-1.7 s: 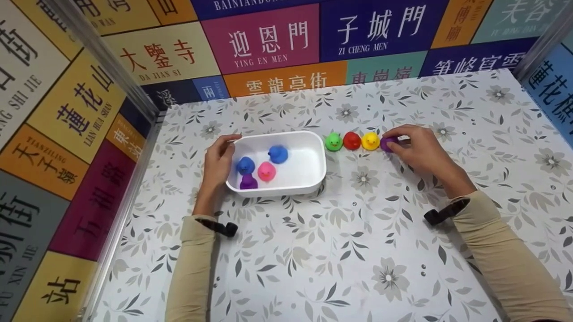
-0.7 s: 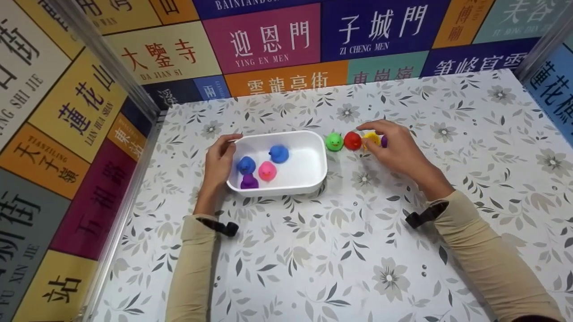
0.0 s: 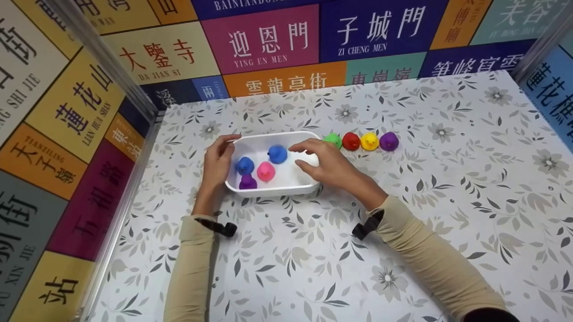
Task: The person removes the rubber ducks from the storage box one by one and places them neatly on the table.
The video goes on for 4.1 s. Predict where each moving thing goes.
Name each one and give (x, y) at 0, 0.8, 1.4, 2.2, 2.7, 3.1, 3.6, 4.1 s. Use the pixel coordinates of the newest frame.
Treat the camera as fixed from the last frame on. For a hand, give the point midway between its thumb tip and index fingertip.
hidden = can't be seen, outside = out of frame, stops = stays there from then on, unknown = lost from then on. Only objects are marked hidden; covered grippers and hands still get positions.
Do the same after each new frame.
pink rubber duck: (266, 171) (266, 171) (266, 172) (266, 162) (261, 157) (278, 153) (307, 148) (333, 145)
right hand: (299, 152) (264, 164) (266, 167) (266, 157) (266, 152) (284, 148) (313, 145) (339, 138)

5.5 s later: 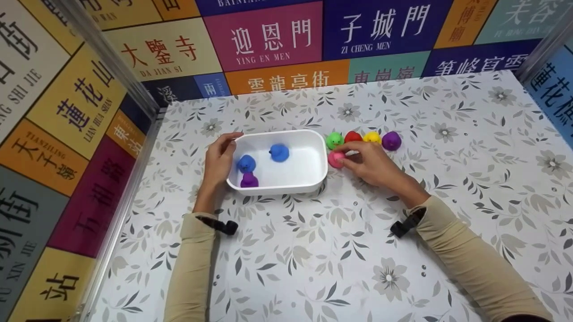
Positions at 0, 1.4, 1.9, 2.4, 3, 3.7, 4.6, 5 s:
blue rubber duck: (279, 153) (279, 153) (279, 153) (279, 153) (280, 154) (282, 162) (281, 152) (290, 150)
right hand: (341, 153) (327, 141) (301, 145) (286, 147) (280, 151) (281, 159) (283, 145) (294, 144)

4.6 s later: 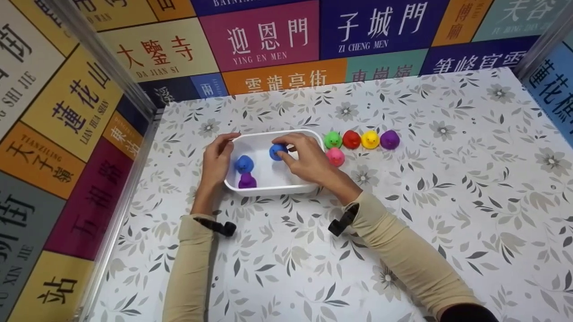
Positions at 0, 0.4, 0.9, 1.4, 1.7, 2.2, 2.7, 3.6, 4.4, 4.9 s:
blue rubber duck: (278, 152) (288, 150) (303, 149) (325, 148) (335, 150) (347, 149) (357, 149) (355, 158) stops
right hand: (281, 145) (291, 144) (309, 143) (332, 142) (342, 143) (354, 142) (363, 142) (361, 153) stops

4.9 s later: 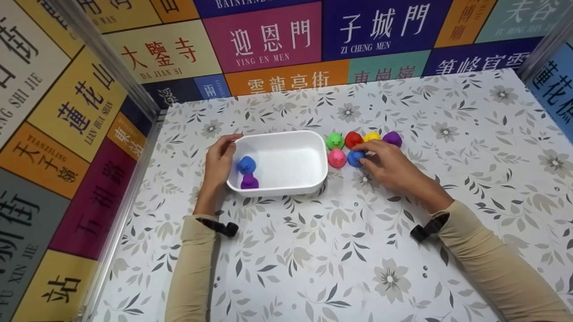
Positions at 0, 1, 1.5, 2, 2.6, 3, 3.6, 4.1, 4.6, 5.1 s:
right hand: (362, 153) (355, 149) (331, 146) (297, 156) (271, 163) (264, 164) (256, 167) (253, 170) (248, 176) (251, 175)

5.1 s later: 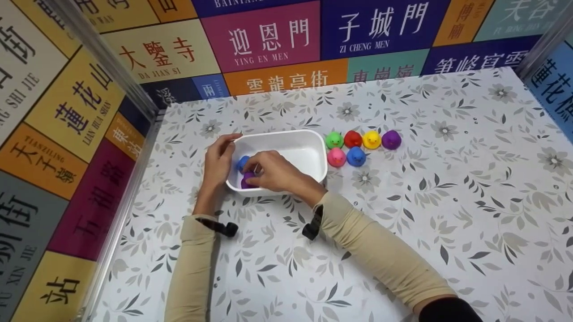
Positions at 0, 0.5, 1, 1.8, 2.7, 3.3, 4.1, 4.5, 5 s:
purple rubber duck: (249, 181) (252, 179) (256, 168) (276, 165) (309, 151) (336, 147) (369, 150) (378, 153) (376, 160)
right hand: (250, 175) (252, 170) (259, 159) (282, 157) (318, 147) (345, 142) (375, 142) (381, 145) (379, 153)

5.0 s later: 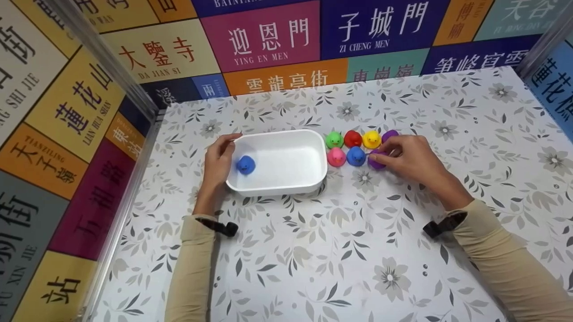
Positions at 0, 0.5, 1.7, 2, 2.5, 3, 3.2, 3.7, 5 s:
right hand: (379, 153) (382, 154) (383, 151) (382, 148) (385, 133) (359, 138) (342, 143) (308, 151) (254, 161)

